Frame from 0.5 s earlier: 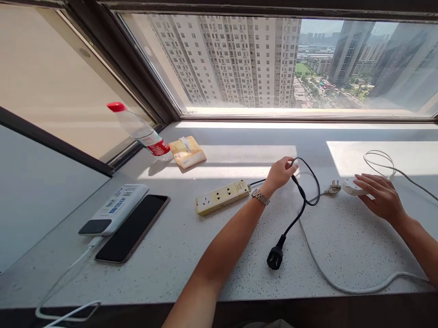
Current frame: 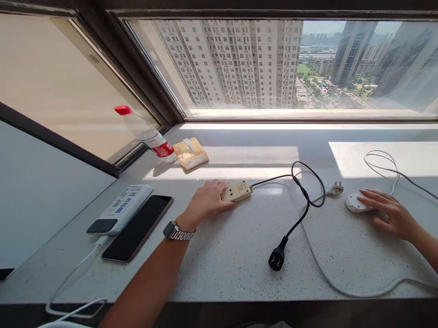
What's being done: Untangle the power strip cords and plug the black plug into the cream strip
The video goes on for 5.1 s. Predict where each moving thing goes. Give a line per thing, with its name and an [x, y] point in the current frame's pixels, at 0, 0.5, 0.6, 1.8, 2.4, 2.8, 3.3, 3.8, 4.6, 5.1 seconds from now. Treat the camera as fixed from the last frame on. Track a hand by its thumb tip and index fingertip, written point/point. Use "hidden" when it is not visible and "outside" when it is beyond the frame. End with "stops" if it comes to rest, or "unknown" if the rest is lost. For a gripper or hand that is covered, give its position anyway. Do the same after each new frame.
white power strip with grey cord: [363, 202] [367, 201] [367, 201] [367, 201] [367, 199] [365, 186] [382, 178] [322, 163] [221, 138] [216, 140]
cream power strip: [228, 194] [241, 183] [243, 182] [236, 181] [236, 181] [236, 181] [238, 178] [246, 179] [258, 187] [271, 181]
black plug with black cord: [276, 258] [276, 258] [275, 258] [279, 247] [271, 233] [261, 208] [240, 192] [243, 196] [252, 205] [272, 195]
left hand: [236, 203]/[231, 186] [249, 186]/[243, 173] [248, 189]/[245, 172] [287, 269]/[297, 237] [272, 240]/[286, 237] [264, 210]/[271, 199] [247, 195]/[240, 177] [249, 197]/[248, 179] [256, 211]/[260, 192] [275, 200]/[274, 184]
right hand: [372, 212]/[356, 199] [301, 215]/[294, 193] [298, 208]/[292, 196] [338, 282]/[321, 246] [362, 215]/[363, 196] [362, 201]/[361, 184] [382, 189]/[397, 175] unknown

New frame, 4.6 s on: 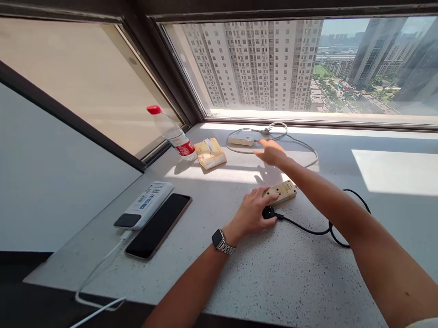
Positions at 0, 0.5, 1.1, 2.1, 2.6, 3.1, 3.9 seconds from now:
cream power strip: [277, 194] [291, 189] [295, 192] [293, 194] [296, 198] [296, 198] [305, 185]
black plug with black cord: [269, 212] [290, 203] [305, 198] [301, 209] [296, 213] [223, 173] [224, 171]
left hand: [273, 219]/[278, 199] [293, 209]/[292, 191] [293, 206]/[295, 188] [285, 208]/[284, 191] [309, 225]/[302, 210] [223, 162]/[222, 168] [227, 162]/[226, 167]
right hand: [255, 151]/[259, 143] [318, 207]/[319, 190] [307, 204]/[305, 196] [307, 213]/[306, 209] [304, 221]/[303, 212] [317, 203]/[324, 207] [335, 184]/[333, 181]

